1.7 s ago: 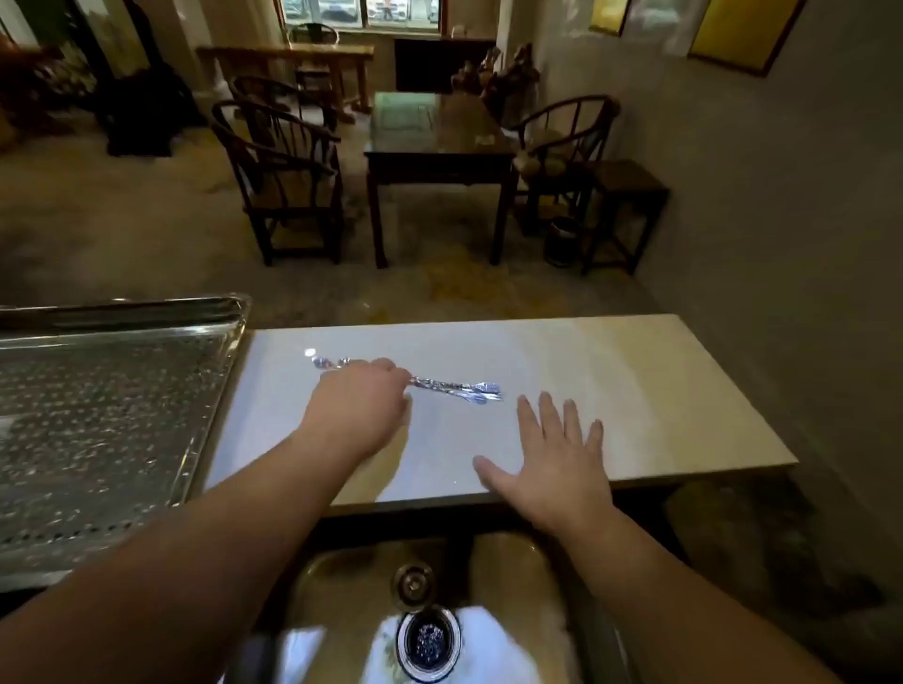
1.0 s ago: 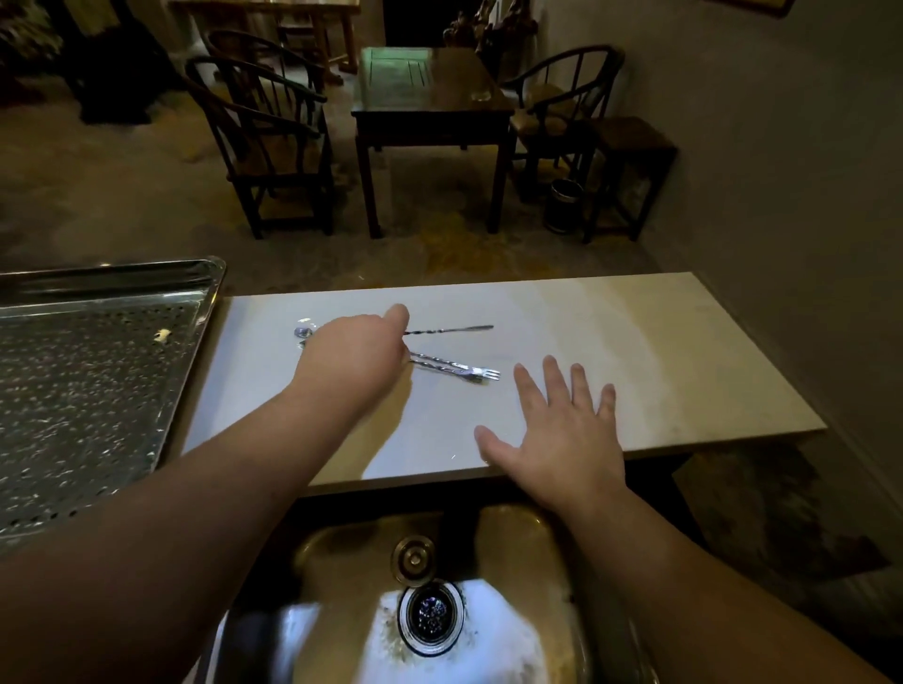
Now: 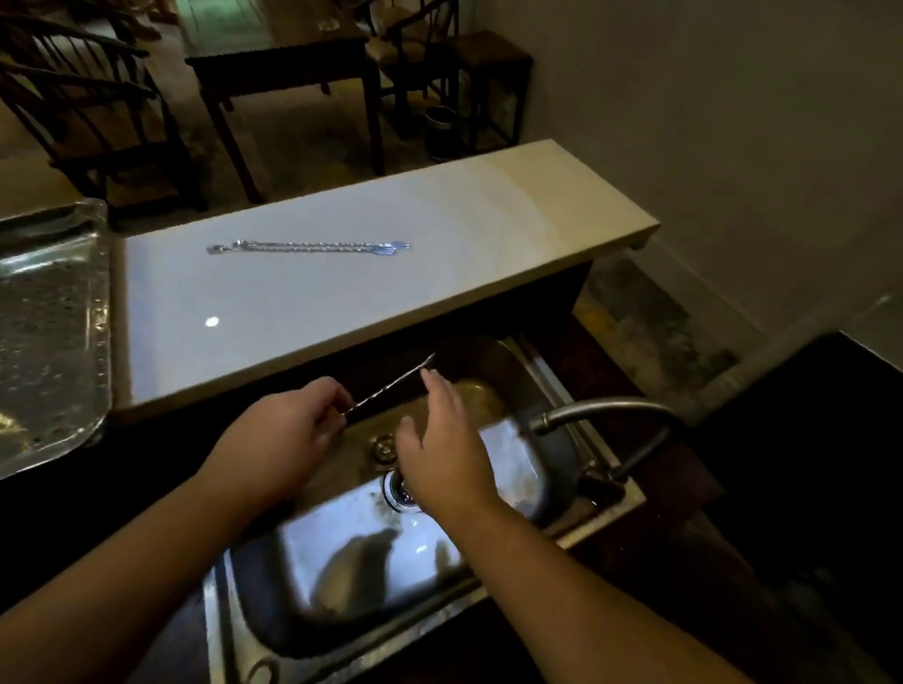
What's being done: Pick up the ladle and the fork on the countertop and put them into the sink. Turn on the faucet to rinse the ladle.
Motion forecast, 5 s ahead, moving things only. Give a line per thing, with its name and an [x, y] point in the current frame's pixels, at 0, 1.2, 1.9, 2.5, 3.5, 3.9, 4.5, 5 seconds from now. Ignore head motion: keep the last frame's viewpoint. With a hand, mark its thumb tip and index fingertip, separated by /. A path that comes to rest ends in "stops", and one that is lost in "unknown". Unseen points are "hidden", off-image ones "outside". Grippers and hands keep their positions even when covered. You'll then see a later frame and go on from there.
twisted metal bar spoon with fork end: [353, 409] [431, 478] stops
left hand: [343, 419]/[348, 405] [413, 493]/[413, 480] [424, 487]/[424, 475] [419, 482]/[410, 477] [416, 489]/[404, 487] [420, 480]/[403, 479] stops
right hand: [406, 420]/[421, 372] [526, 441]/[510, 449] [521, 453]/[518, 458] [500, 448]/[487, 453] [500, 459]/[490, 463] [500, 447]/[493, 451] stops

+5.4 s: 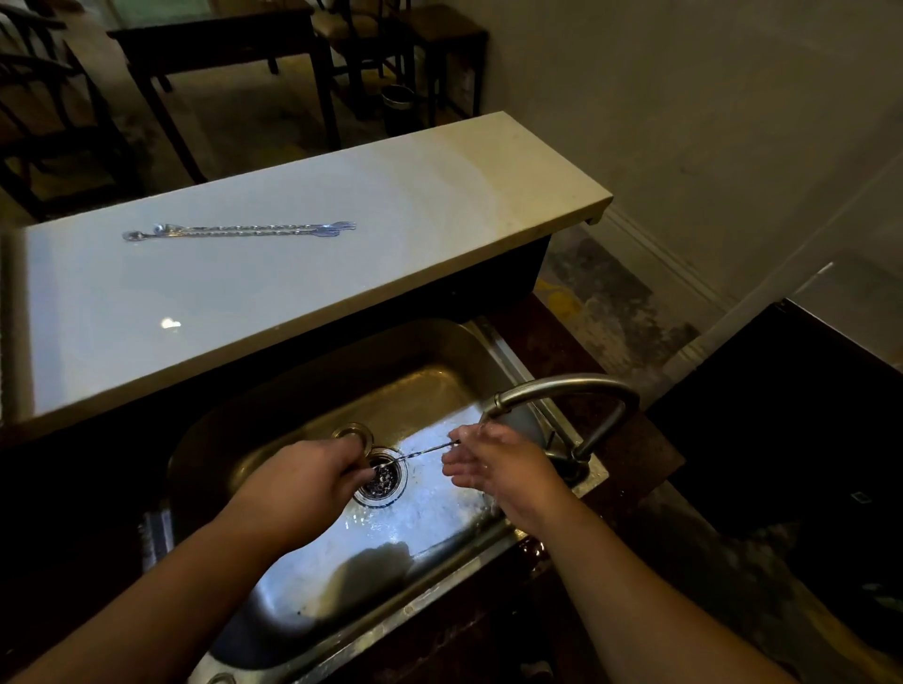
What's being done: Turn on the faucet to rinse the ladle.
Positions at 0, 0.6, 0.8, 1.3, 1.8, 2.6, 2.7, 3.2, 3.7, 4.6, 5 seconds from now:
twisted metal bar spoon with fork end: [392, 461] [393, 465] [392, 465] [393, 466] [394, 465] [392, 469] [392, 471] [395, 468] [394, 466] [395, 467] [317, 477]
left hand: [372, 471]/[348, 475] [374, 467]/[351, 476] [376, 470]/[355, 480] [372, 468]/[356, 471] [375, 469]/[355, 474] [373, 473]/[359, 481] [376, 475]/[358, 491] [383, 482]/[364, 475] [377, 469]/[355, 480] [378, 472]/[364, 478] [312, 477]/[296, 501]
right hand: [457, 427]/[450, 441] [459, 432]/[445, 440] [463, 430]/[447, 441] [459, 429]/[455, 448] [460, 433]/[450, 443] [459, 437]/[451, 449] [457, 437]/[450, 445] [459, 432]/[448, 439] [468, 433]/[452, 442] [467, 431]/[452, 448] [358, 342]/[361, 297]

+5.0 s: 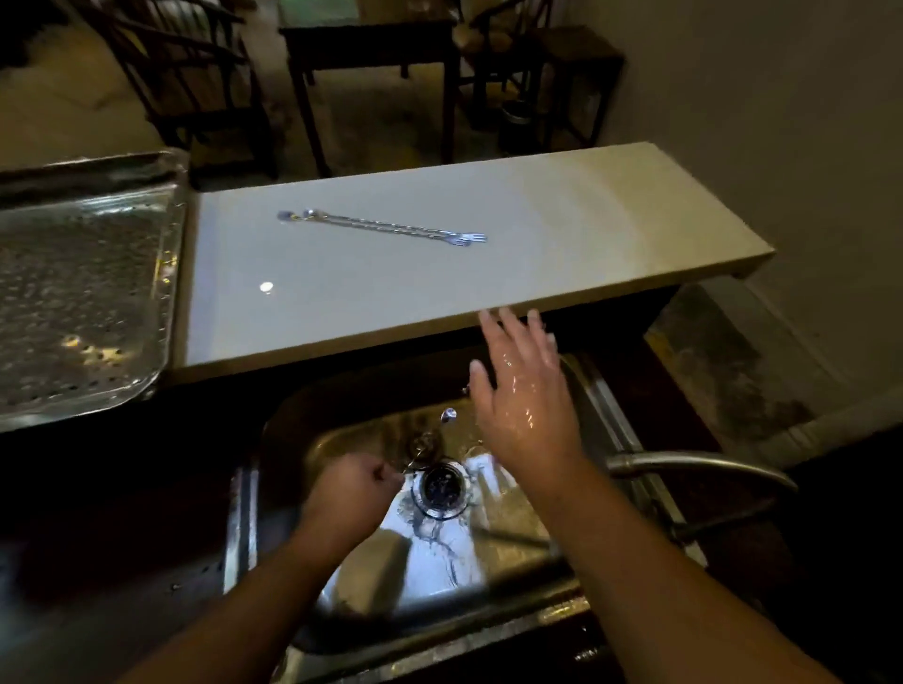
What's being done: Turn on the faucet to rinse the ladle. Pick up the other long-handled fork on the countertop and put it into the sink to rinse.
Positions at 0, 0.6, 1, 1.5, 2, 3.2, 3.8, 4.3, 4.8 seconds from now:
twisted metal bar spoon with fork end: [399, 479] [364, 527] stops
twisted metal bar spoon with fork end: [375, 228] [375, 228] [375, 228] [391, 223] [373, 224] [488, 500] [465, 475] stops
left hand: [395, 478]/[378, 500] [364, 512]/[351, 523] [362, 394]/[353, 436] [364, 220]/[368, 229] [355, 225]/[355, 225] [488, 522]/[487, 511] [464, 481]/[464, 473] [484, 480]/[477, 474] [485, 484]/[472, 472]
right hand: [479, 360]/[489, 314] [446, 323]/[447, 282] [443, 327]/[446, 277] [447, 334]/[443, 266] [437, 332]/[446, 269] [556, 473]/[545, 468] [559, 475]/[536, 480] [571, 475]/[546, 483] [558, 473]/[542, 475]

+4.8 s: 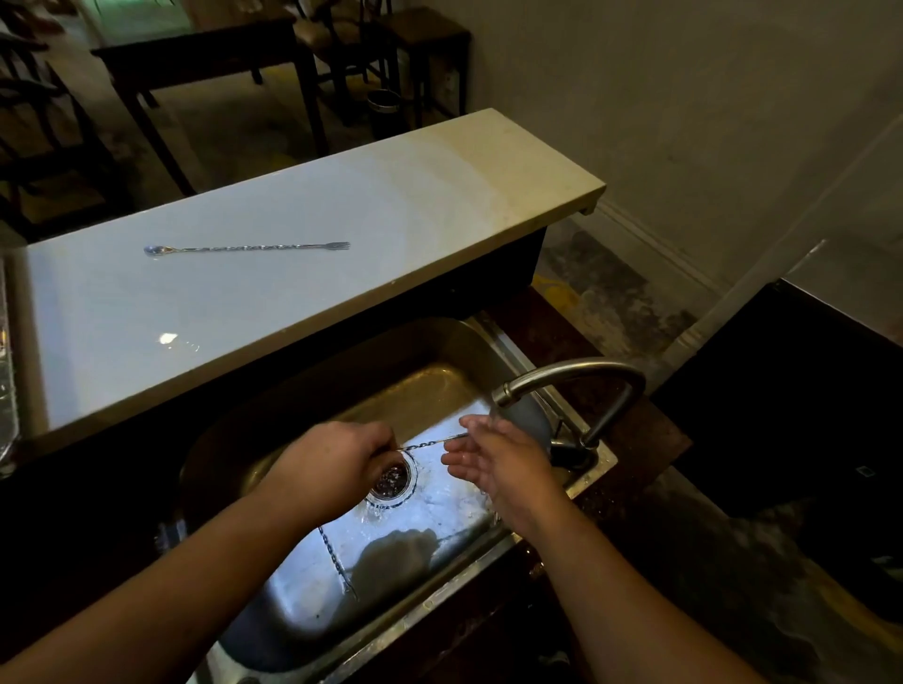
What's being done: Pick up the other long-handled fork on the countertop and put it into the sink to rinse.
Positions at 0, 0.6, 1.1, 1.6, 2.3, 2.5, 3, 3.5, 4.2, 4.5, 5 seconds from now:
left hand: [403, 452]/[391, 446] [404, 448]/[395, 448] [401, 444]/[392, 441] [408, 454]/[397, 449] [404, 445]/[392, 447] [403, 453]/[390, 448] [405, 449]/[387, 460] [404, 451]/[387, 458] [411, 463]/[402, 451] [383, 463]/[369, 458] [381, 462]/[363, 468]
right hand: [468, 422]/[456, 428] [470, 426]/[457, 433] [472, 414]/[457, 436] [474, 423]/[464, 432] [473, 423]/[460, 425] [469, 426]/[459, 429] [473, 421]/[460, 434] [480, 415]/[465, 432] [496, 409]/[480, 421] [478, 424]/[461, 436] [471, 418]/[459, 426]

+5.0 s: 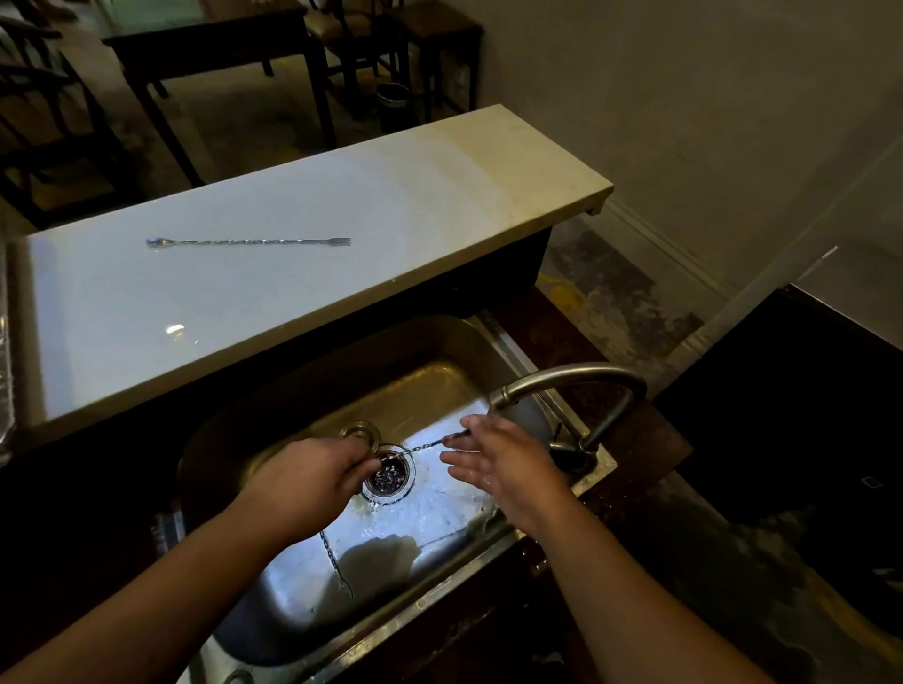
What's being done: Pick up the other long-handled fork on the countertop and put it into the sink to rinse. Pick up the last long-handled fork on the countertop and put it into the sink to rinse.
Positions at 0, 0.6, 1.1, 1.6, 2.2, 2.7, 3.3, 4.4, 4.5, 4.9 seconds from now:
twisted metal bar spoon with fork end: [385, 457] [389, 460] [352, 476] [337, 513] stops
twisted metal bar spoon with fork end: [248, 241] [248, 241] [248, 241] [248, 241] [248, 241] [261, 232] [311, 293] [406, 447] [403, 449] [389, 449]
left hand: [377, 462]/[359, 466] [387, 468]/[369, 469] [355, 467]/[347, 481] [336, 505]/[333, 519] [251, 299]/[254, 350] [245, 229]/[243, 237] [351, 280]/[372, 264] [402, 461]/[415, 451] [394, 462]/[412, 452] [403, 450]/[402, 444]
right hand: [469, 420]/[457, 427] [475, 413]/[462, 428] [315, 305]/[315, 268] [318, 304]/[314, 281] [312, 304]/[306, 276] [315, 298]/[309, 266] [399, 357]/[383, 328] [482, 409]/[454, 415] [488, 411]/[461, 417] [464, 431]/[454, 437]

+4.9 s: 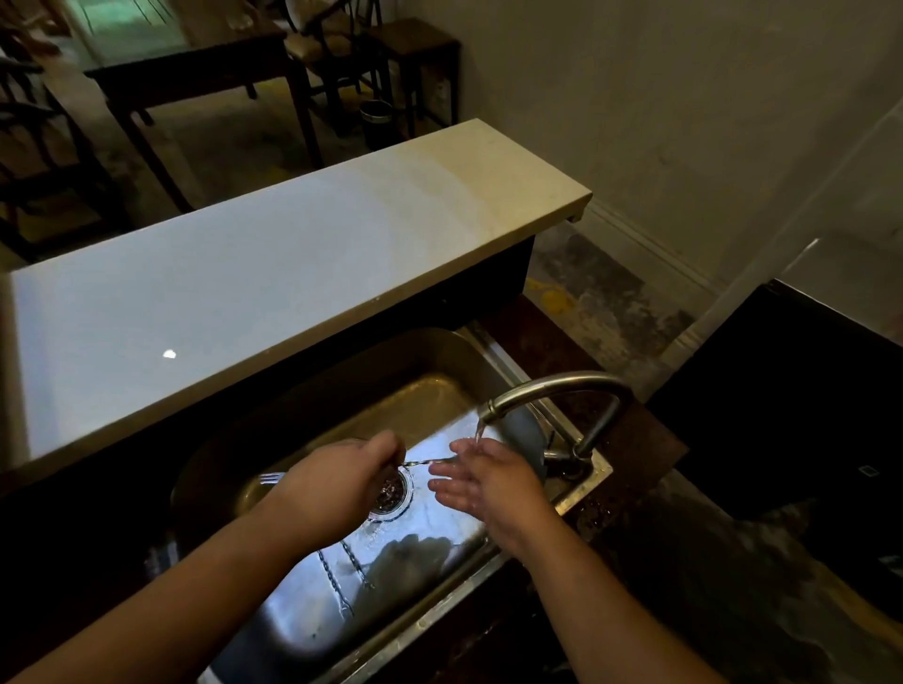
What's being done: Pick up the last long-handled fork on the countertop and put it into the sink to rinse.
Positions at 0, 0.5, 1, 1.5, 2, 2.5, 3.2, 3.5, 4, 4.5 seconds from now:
left hand: [395, 467]/[394, 462] [384, 472]/[365, 468] [380, 480]/[361, 467] [371, 479]/[352, 482] [377, 488]/[362, 488] [377, 478]/[358, 489] [380, 478]/[359, 477] [380, 480]/[359, 487] [382, 474]/[359, 477] [386, 472]/[367, 471]
right hand: [457, 444]/[447, 451] [477, 429]/[463, 430] [467, 444]/[455, 448] [465, 435]/[452, 451] [453, 440]/[445, 442] [461, 437]/[451, 441] [463, 431]/[448, 445] [469, 429]/[449, 449] [464, 436]/[448, 450] [471, 435]/[455, 441]

